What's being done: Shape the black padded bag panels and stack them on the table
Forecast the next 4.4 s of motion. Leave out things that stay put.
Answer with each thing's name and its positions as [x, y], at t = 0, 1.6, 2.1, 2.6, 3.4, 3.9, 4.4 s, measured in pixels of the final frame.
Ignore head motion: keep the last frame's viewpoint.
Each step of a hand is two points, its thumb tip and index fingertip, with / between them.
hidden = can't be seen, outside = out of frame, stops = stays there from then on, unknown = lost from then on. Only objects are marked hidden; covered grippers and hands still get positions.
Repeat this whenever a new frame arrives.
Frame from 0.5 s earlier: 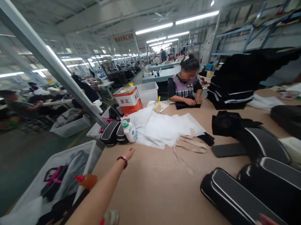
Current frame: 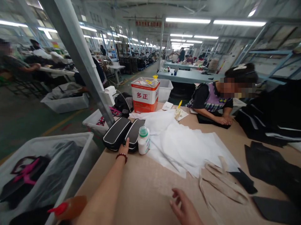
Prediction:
stack of black padded panels with white piping: [135, 134] [135, 136] [137, 168] [188, 218] outside outside outside
white bottle with green cap: [143, 141] [147, 139] [149, 137] stops
left hand: [129, 139]/[126, 144] [128, 142]/[130, 143] [135, 184]/[137, 179] outside outside outside outside
right hand: [173, 204]/[172, 194] [144, 150]/[150, 140] [140, 179]/[142, 168] outside/[191, 216] outside outside outside

